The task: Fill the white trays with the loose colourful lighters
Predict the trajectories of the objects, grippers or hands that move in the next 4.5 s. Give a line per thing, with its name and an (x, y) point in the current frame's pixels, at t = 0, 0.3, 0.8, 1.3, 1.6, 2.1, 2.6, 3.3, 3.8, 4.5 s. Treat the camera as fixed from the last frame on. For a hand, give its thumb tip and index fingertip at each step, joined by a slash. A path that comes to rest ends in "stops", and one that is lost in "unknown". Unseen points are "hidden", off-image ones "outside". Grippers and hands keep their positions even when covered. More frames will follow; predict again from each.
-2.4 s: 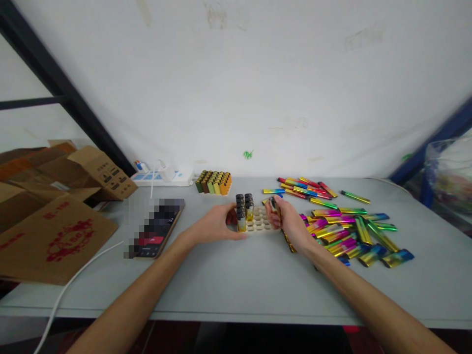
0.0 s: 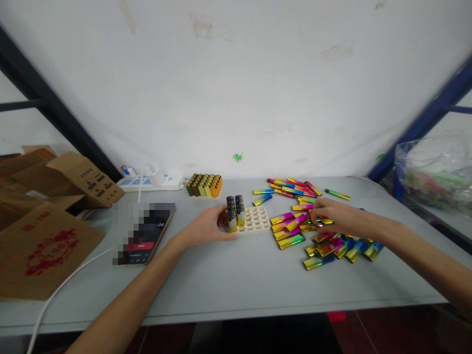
silver-gold lighter: (313, 221) (318, 219) (278, 202) (261, 203) (260, 207) (261, 204) (260, 203) (243, 220) stops
right hand: (313, 229)/(317, 228) (314, 226)/(318, 226) (282, 193)/(279, 194) (254, 192)/(262, 210) (252, 202)/(263, 216) (253, 198)/(262, 213) (253, 200)/(256, 207) (242, 217)/(246, 221) (239, 226)/(244, 220) (316, 270)/(312, 263)

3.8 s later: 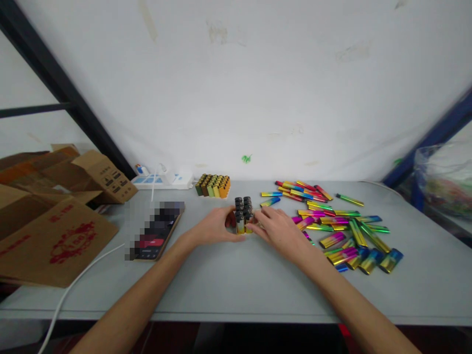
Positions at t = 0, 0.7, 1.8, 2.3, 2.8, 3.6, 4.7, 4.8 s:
blue-gold lighter: hidden hidden hidden hidden (311, 192) (305, 191) (275, 207) (275, 207)
blue-gold lighter: hidden (328, 269) (320, 246) stops
right hand: (247, 228)/(252, 221) (328, 278)/(323, 271) (366, 256)/(364, 241) (342, 231)/(347, 220) (309, 192)/(305, 191) (306, 181)/(304, 185) (265, 204)/(270, 214) (265, 204)/(271, 216)

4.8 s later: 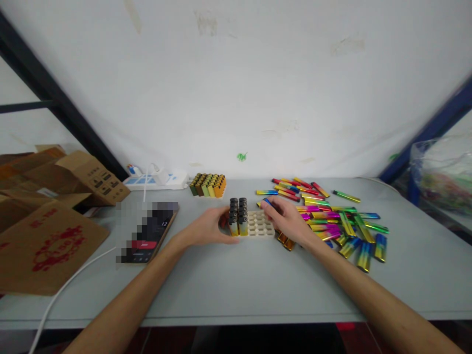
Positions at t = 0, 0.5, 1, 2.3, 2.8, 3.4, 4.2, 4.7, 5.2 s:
blue-gold lighter: (271, 206) (277, 210) (265, 207) (252, 208) stops
blue-gold lighter: (266, 193) (266, 193) (266, 193) (266, 193) (268, 193) (276, 198) (274, 203) (258, 215) (257, 214)
right hand: (261, 202)/(266, 215) (268, 210)/(274, 216) (258, 207)/(257, 208) (273, 189)/(269, 188) (273, 195)/(272, 192) (270, 189)/(270, 191) (261, 200)/(267, 208) (259, 204)/(262, 210) (254, 212)/(261, 212)

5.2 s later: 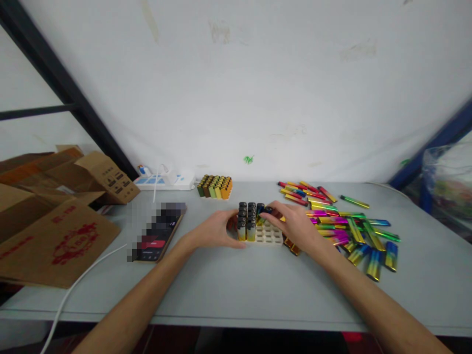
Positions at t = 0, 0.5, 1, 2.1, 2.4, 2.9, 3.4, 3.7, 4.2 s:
blue-gold lighter: hidden hidden (276, 207) (284, 200) (282, 206) (283, 208) (276, 209) (265, 218) (262, 219)
right hand: (261, 215)/(267, 215) (267, 216)/(268, 214) (280, 208)/(278, 205) (277, 196)/(277, 201) (279, 193)/(280, 217) (279, 195)/(282, 216) (272, 200)/(273, 202) (262, 211)/(272, 215) (256, 223)/(265, 220)

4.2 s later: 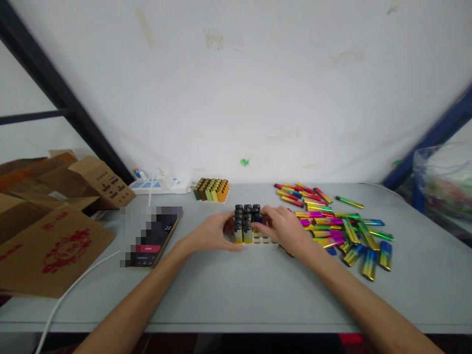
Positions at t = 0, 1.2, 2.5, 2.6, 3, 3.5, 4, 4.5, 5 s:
blue-gold lighter: hidden (295, 197) (280, 208) (281, 210) (278, 213) (274, 211) (261, 225) (257, 226) (257, 229)
right hand: (253, 226)/(261, 222) (298, 199)/(296, 196) (276, 195)/(279, 219) (276, 197)/(279, 218) (274, 202)/(277, 221) (268, 205)/(265, 213) (254, 223)/(262, 219) (252, 227)/(259, 217) (307, 214)/(308, 215)

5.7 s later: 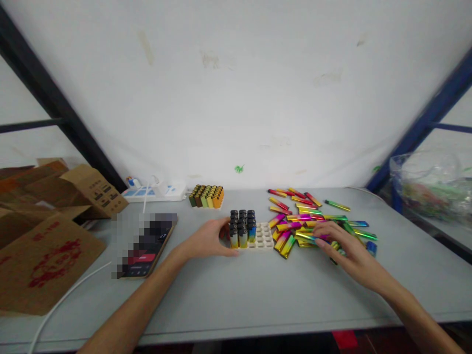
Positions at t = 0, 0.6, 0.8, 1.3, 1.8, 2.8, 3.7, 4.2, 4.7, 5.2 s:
blue-gold lighter: (313, 243) (278, 194) (275, 197) (279, 207) (274, 207) (255, 233) stops
blue-gold lighter: hidden hidden (355, 258) (355, 258) (355, 258) (355, 258) (356, 259) (357, 260) (345, 245) (281, 206)
right hand: (317, 242)/(312, 239) (274, 186)/(275, 191) (268, 194)/(270, 200) (276, 194)/(277, 216) (273, 195)/(267, 213) (247, 239)/(257, 232) (292, 199)/(293, 206) (355, 257)/(341, 250) (335, 247)/(328, 243) (277, 204)/(276, 206)

